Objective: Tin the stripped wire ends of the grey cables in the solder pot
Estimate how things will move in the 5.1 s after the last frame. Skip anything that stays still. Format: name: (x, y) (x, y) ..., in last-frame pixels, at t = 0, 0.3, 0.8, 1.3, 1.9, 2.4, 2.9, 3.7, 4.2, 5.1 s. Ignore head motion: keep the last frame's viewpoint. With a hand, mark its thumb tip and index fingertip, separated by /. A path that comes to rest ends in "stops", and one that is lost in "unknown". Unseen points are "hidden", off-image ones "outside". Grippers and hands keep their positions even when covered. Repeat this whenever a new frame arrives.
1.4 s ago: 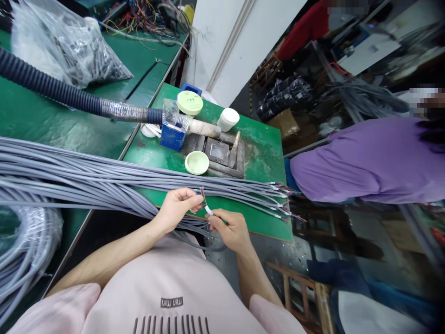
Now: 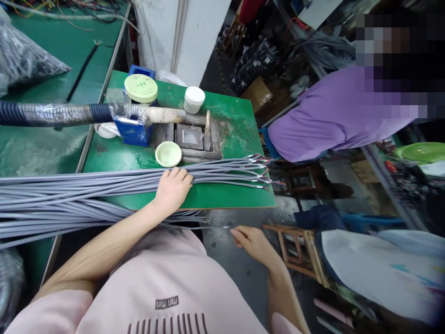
grey cable with stripped wire ends: (226, 182) (215, 193) (204, 193) (191, 195) (191, 194) (190, 181) (197, 203) (207, 192) (214, 182) (215, 182)
left hand: (191, 183)/(190, 180) (198, 202)/(195, 202) (179, 190)/(177, 190) (172, 175)/(166, 173) (170, 175)/(165, 179) (175, 187)/(174, 190) (167, 178)/(168, 182) (161, 195)/(162, 198) (150, 190)/(151, 192) (149, 189)/(151, 191)
right hand: (231, 230)/(234, 242) (248, 190)/(235, 183) (198, 201)/(189, 205) (188, 203)/(182, 207) (188, 201)/(180, 200) (177, 184)/(170, 182) (164, 163)/(171, 175) (167, 151)/(172, 156) (190, 135)/(194, 139) (192, 136)/(195, 140)

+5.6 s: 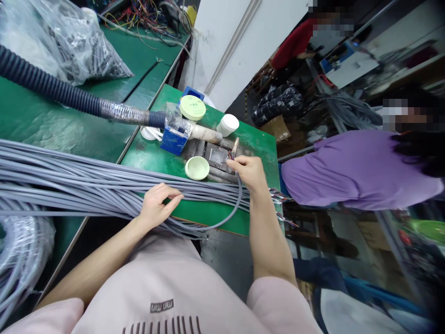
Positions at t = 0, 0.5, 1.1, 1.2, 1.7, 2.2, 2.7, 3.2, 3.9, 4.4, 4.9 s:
grey cable with stripped wire ends: (236, 208) (241, 231) (231, 202) (230, 202) (226, 220) (224, 212) (231, 201) (231, 202) (231, 202) (234, 212) (232, 232)
left hand: (181, 195)/(181, 198) (212, 204)/(206, 199) (219, 201)/(212, 200) (218, 200)/(211, 199) (210, 207)/(208, 203) (169, 192)/(172, 191) (168, 191)/(171, 190) (168, 192)/(171, 190) (168, 191)/(171, 190) (182, 191)/(183, 189) (210, 190)/(206, 185)
right hand: (228, 161)/(233, 172) (227, 194)/(228, 204) (221, 198)/(227, 212) (220, 196)/(224, 210) (204, 172)/(208, 182) (195, 166)/(197, 170) (223, 153)/(225, 159) (221, 155)/(222, 159) (222, 156)/(223, 161) (220, 168)/(227, 182) (210, 183)/(214, 198)

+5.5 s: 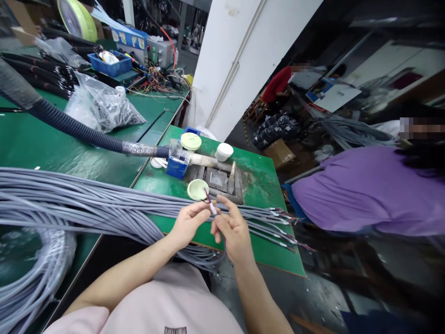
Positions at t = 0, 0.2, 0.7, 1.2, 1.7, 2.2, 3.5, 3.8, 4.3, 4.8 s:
grey cable with stripped wire ends: (217, 221) (213, 236) (202, 251) (205, 243) (240, 223) (234, 223) (231, 200) (250, 220) (218, 236) (223, 241)
left hand: (210, 210)/(215, 204) (211, 220)/(218, 221) (199, 228)/(206, 231) (192, 210)/(201, 212) (183, 221)/(189, 217) (183, 220)/(189, 217) (183, 214)/(189, 210) (188, 213)/(193, 210) (218, 229)/(219, 235) (214, 223)/(214, 224)
right hand: (216, 215)/(215, 198) (212, 219)/(207, 211) (205, 211)/(205, 212) (200, 229)/(193, 222) (214, 185)/(209, 184) (207, 183)/(204, 184) (231, 169)/(228, 170) (234, 178)/(228, 175) (220, 239)/(220, 216) (222, 243)/(224, 220)

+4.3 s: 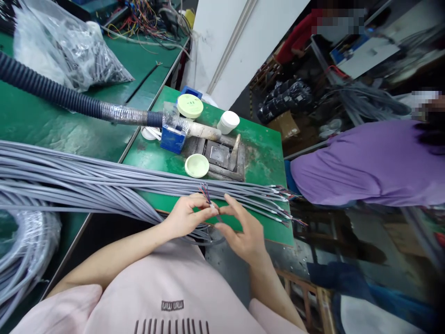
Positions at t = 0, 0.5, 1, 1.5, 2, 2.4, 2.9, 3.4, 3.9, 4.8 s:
grey cable with stripped wire ends: (218, 217) (223, 222) (220, 221) (224, 205) (238, 209) (235, 200) (239, 202) (240, 225) (235, 234) (222, 202)
left hand: (218, 210)/(219, 215) (215, 204)/(214, 204) (214, 202)/(209, 204) (217, 203)/(212, 206) (208, 209)/(209, 208) (197, 204)/(199, 205) (197, 203)/(199, 203) (212, 204)/(211, 198) (217, 193)/(215, 190) (214, 191)/(211, 193)
right hand: (219, 220)/(221, 197) (220, 223)/(225, 200) (217, 222)/(220, 199) (217, 204)/(213, 201) (230, 161)/(233, 169) (225, 156)/(227, 160) (227, 155)/(231, 163) (224, 185)/(229, 200) (215, 195)/(221, 210) (212, 195)/(217, 210)

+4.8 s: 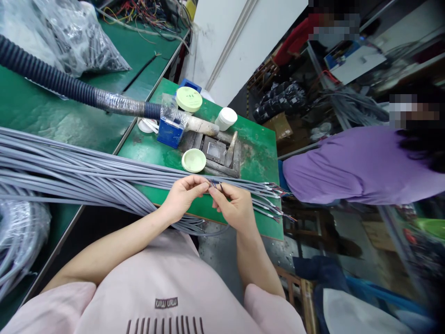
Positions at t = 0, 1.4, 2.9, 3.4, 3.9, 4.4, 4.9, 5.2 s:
grey cable with stripped wire ends: (220, 195) (230, 210) (241, 204) (254, 228) (204, 232) hidden hidden hidden
grey cable with stripped wire ends: hidden hidden hidden hidden hidden (264, 241) (214, 222) (221, 228)
left hand: (212, 184)/(209, 187) (218, 192)/(216, 188) (196, 192)/(200, 191) (200, 201)/(202, 198) (206, 195)/(205, 190) (216, 220)/(213, 216) (212, 207)/(210, 204) (211, 197)/(207, 195)
right hand: (210, 189)/(214, 203) (222, 164)/(223, 171) (225, 167)/(223, 151) (249, 191)/(245, 168) (251, 242)/(247, 243) (283, 221)/(273, 212) (215, 224)/(205, 221) (220, 223)/(207, 222)

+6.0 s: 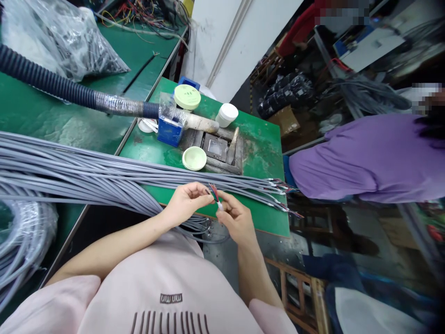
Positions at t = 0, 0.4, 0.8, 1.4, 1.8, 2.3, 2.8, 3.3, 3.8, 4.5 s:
grey cable with stripped wire ends: (222, 213) (225, 228) (225, 209) (225, 205) (233, 193) (231, 195) (231, 193) (236, 198) (217, 214) (209, 205)
left hand: (217, 197)/(209, 197) (212, 192)/(207, 191) (201, 188)/(202, 183) (181, 188)/(183, 184) (180, 188)/(184, 184) (180, 187)/(184, 183) (180, 188)/(184, 184) (181, 186)/(185, 184) (198, 178)/(196, 177) (203, 187)/(209, 186)
right hand: (215, 209)/(212, 192) (213, 189)/(210, 192) (204, 161)/(207, 169) (198, 156)/(199, 163) (224, 144)/(225, 150) (223, 147)/(223, 151) (224, 147)/(223, 151) (223, 151)/(227, 159) (201, 178)/(201, 183) (211, 182)/(208, 171)

